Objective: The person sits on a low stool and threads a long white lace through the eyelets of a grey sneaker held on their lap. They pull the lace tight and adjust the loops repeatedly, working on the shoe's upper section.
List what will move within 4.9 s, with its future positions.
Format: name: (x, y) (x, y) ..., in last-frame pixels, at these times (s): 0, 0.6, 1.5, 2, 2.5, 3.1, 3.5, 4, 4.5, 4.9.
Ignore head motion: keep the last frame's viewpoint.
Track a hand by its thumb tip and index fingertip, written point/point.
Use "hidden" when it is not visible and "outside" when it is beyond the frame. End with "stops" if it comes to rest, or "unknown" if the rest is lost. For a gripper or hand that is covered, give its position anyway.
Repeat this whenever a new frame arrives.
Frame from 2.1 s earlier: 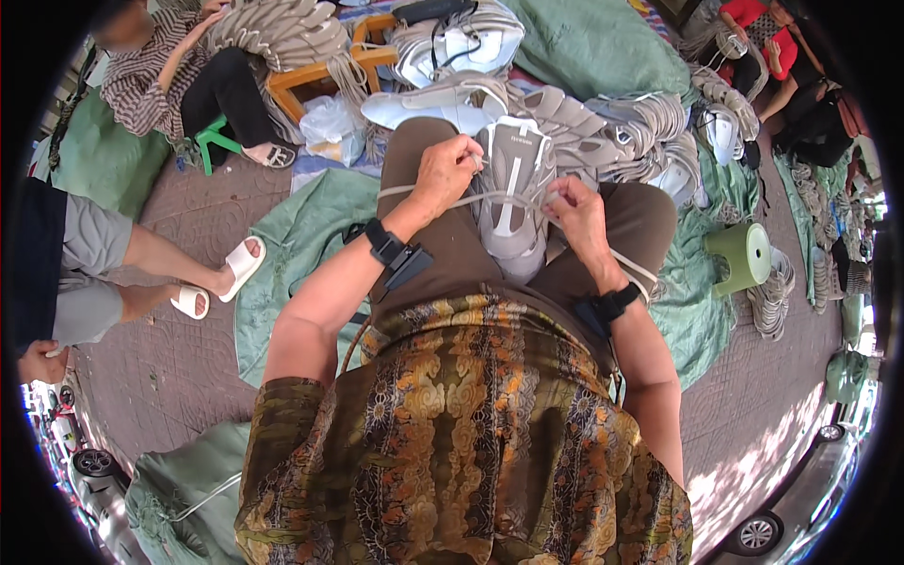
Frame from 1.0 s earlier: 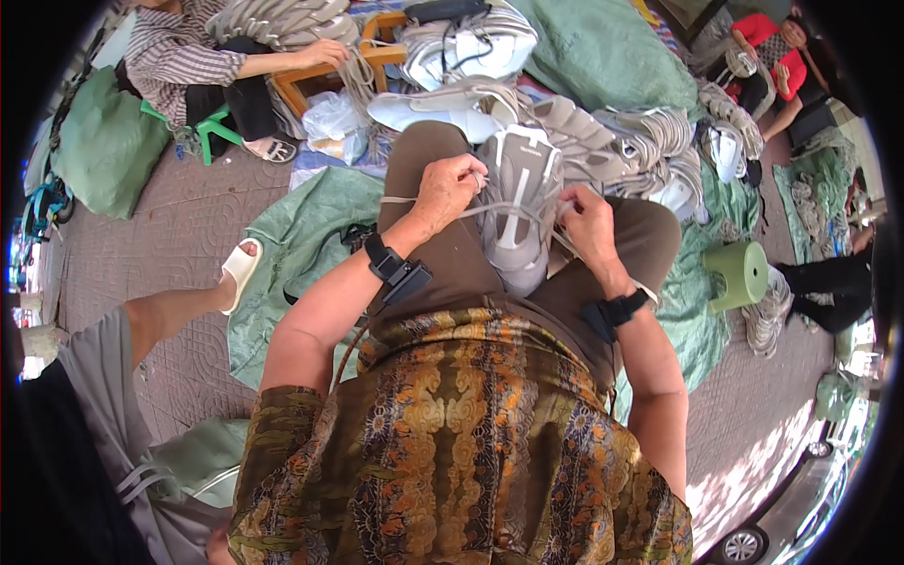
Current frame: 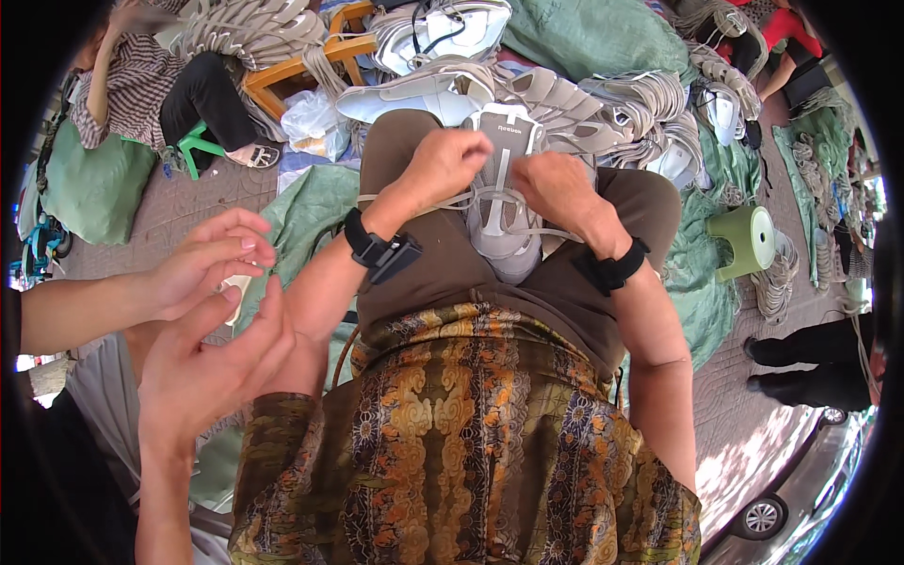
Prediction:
long off-white shoelace: (499, 195) (504, 194) (521, 200) (560, 229) (505, 193) (515, 231) (444, 206) (503, 193) (488, 187) (476, 185)
left hand: (479, 158)/(487, 153) (459, 160)/(471, 155) (484, 229)/(499, 221) (530, 245)/(555, 238) (477, 165)/(481, 161) (484, 65)/(495, 65) (445, 62)/(454, 60) (468, 181)/(469, 181) (506, 74)/(510, 73) (536, 138)/(541, 119)
right hand: (518, 180)/(518, 178) (561, 178)/(558, 169) (439, 133)/(425, 117) (453, 125)/(458, 116) (509, 166)/(506, 174) (453, 212)/(453, 212) (465, 223)/(464, 219) (539, 154)/(543, 156) (420, 135)/(430, 132) (396, 229)/(408, 210)

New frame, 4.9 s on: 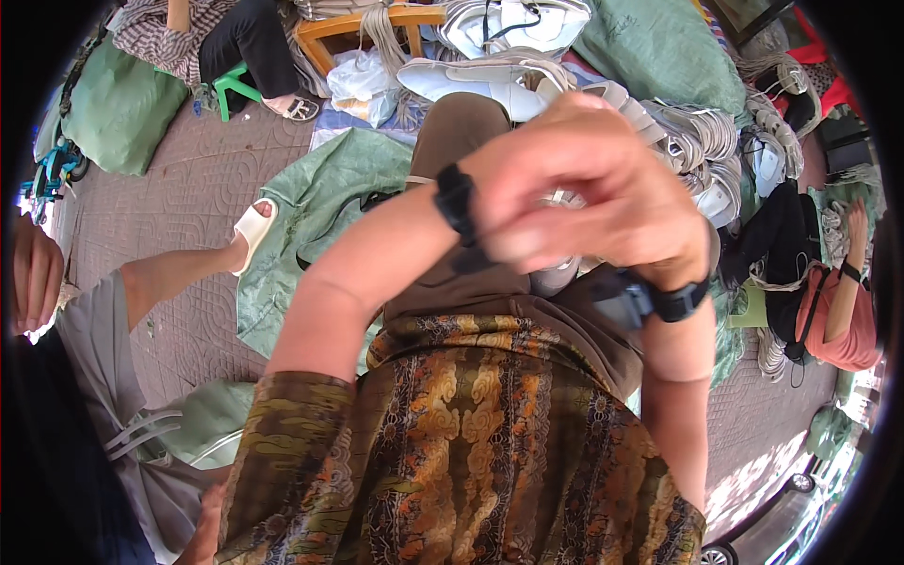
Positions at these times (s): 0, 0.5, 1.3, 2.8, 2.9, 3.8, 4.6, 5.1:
grey sneaker upper: (561, 205) (561, 205) (568, 187) (567, 184) (567, 186) (566, 203) stops
left hand: (617, 163)/(624, 144) (622, 181)/(624, 185) (544, 207)/(552, 207) (550, 197)/(559, 199) (549, 197)/(557, 200) (435, 257)/(462, 244) (406, 261)/(442, 250) (414, 255)/(454, 249)
right hand: (499, 239)/(513, 219) (586, 237)/(582, 231) (573, 254)/(568, 256) (585, 235)/(574, 236) (586, 238)/(575, 239) (585, 235)/(583, 237) (583, 198)/(584, 199) (578, 206)/(578, 207)

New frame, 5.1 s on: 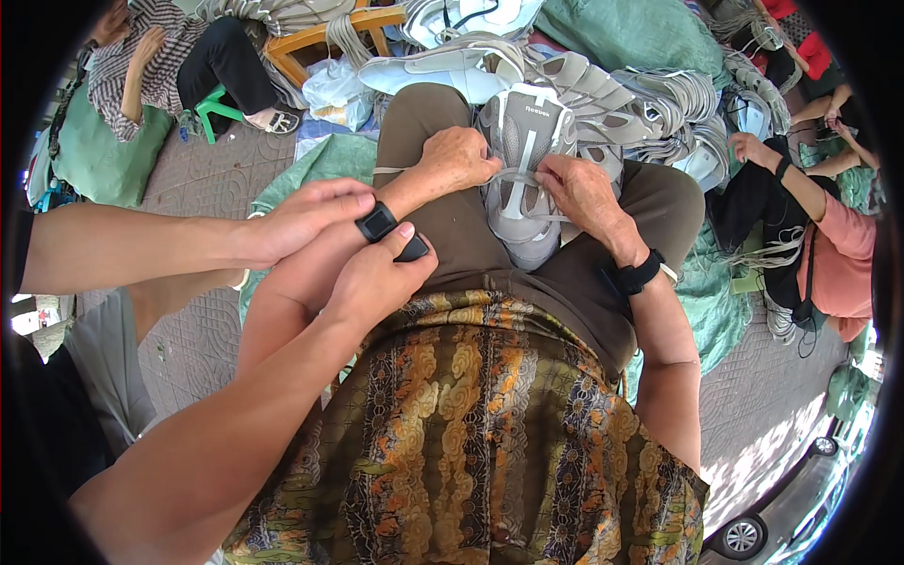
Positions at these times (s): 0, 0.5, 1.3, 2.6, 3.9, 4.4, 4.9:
left hand: (386, 247)/(424, 235) (442, 193)/(448, 172) (488, 173)/(474, 172) (484, 182)/(490, 175) (228, 172)/(225, 176) (222, 184)/(224, 192) (216, 204)/(217, 205)
right hand: (545, 177)/(547, 178) (544, 199)/(552, 199) (571, 188)/(562, 191) (570, 198)/(570, 190) (702, 275)/(661, 258) (708, 301)/(678, 289) (753, 225)/(749, 228)

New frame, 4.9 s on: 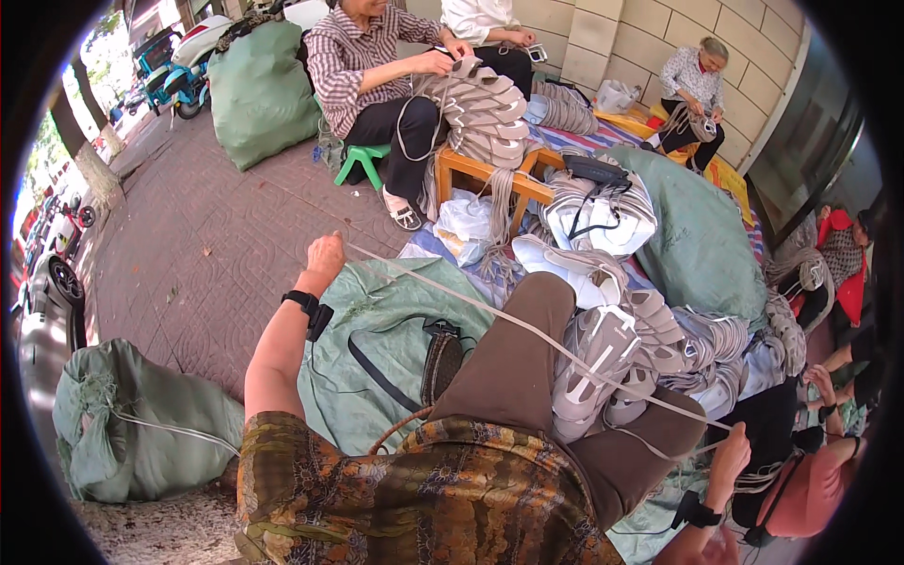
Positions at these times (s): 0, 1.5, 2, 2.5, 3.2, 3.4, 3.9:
long off-white shoelace: (585, 370) (615, 383) (614, 383) (598, 374) (586, 369) stops
left hand: (337, 244)/(335, 245) (257, 234)/(256, 233) (238, 241)/(237, 238) (459, 232)/(468, 225) (566, 346)/(571, 345) (567, 354)/(569, 353) (569, 354)/(572, 353)

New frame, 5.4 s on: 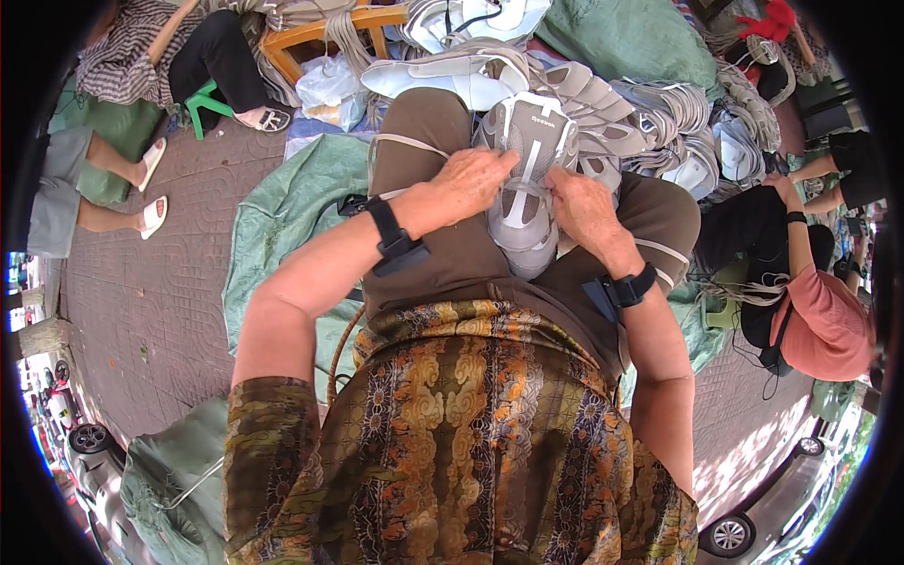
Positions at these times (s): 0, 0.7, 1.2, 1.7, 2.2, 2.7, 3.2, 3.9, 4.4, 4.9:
long off-white shoelace: (524, 185) (523, 186) (529, 190) (528, 196) (530, 195) (528, 198) (529, 194) (531, 194) (552, 197) (559, 194)
left hand: (492, 178)/(502, 168) (497, 175)/(505, 166) (501, 186)/(520, 161) (499, 189)/(499, 173) (504, 181)/(503, 178) (500, 186)/(500, 183) (515, 182)/(508, 179) (513, 173)/(511, 173) (524, 178)/(522, 170) (542, 161)/(538, 161)
right hand: (560, 190)/(558, 184) (549, 195)/(547, 180) (558, 209)/(558, 194) (552, 213)/(551, 194) (551, 213)/(554, 194) (553, 200)/(556, 193) (541, 184)/(547, 178) (538, 163)/(542, 163) (548, 147)/(553, 154) (556, 144)/(558, 148)

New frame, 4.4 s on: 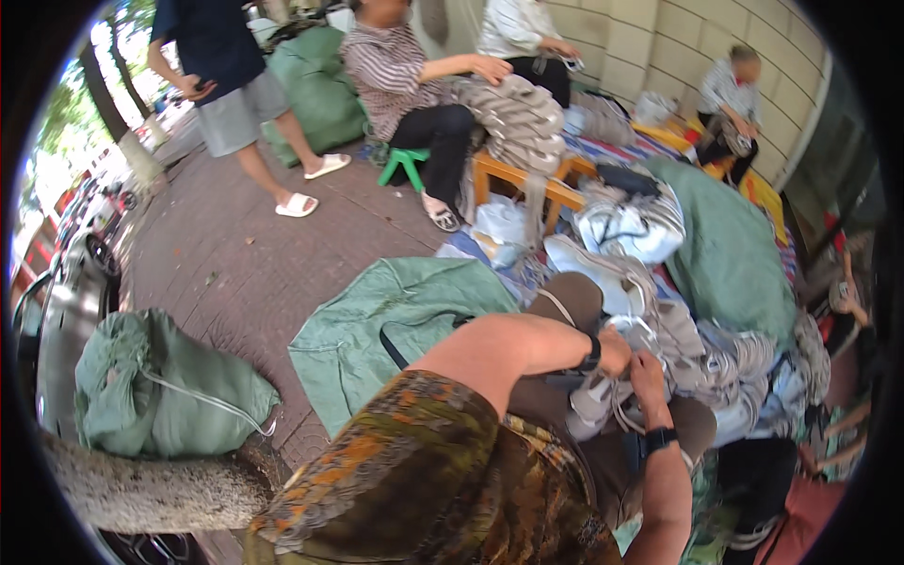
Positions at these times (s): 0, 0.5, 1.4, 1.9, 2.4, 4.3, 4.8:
grey sneaker upper: (607, 381) (615, 376) (612, 375) (611, 376) (608, 376) (619, 366) (617, 367)
long off-white shoelace: (617, 394) (624, 395) (627, 383) (630, 395) (618, 394) (663, 338) (624, 371)
left hand: (605, 372)/(606, 366) (624, 365)/(621, 364) (631, 352)/(630, 355) (636, 367)/(639, 374) (625, 375)/(627, 377) (681, 82)/(682, 89) (595, 397)/(615, 398)
right hand: (633, 356)/(634, 363) (640, 356)/(639, 360) (638, 362)/(638, 363) (644, 368)/(645, 366) (635, 370)/(635, 370) (662, 341)/(644, 346) (651, 318)/(637, 330)

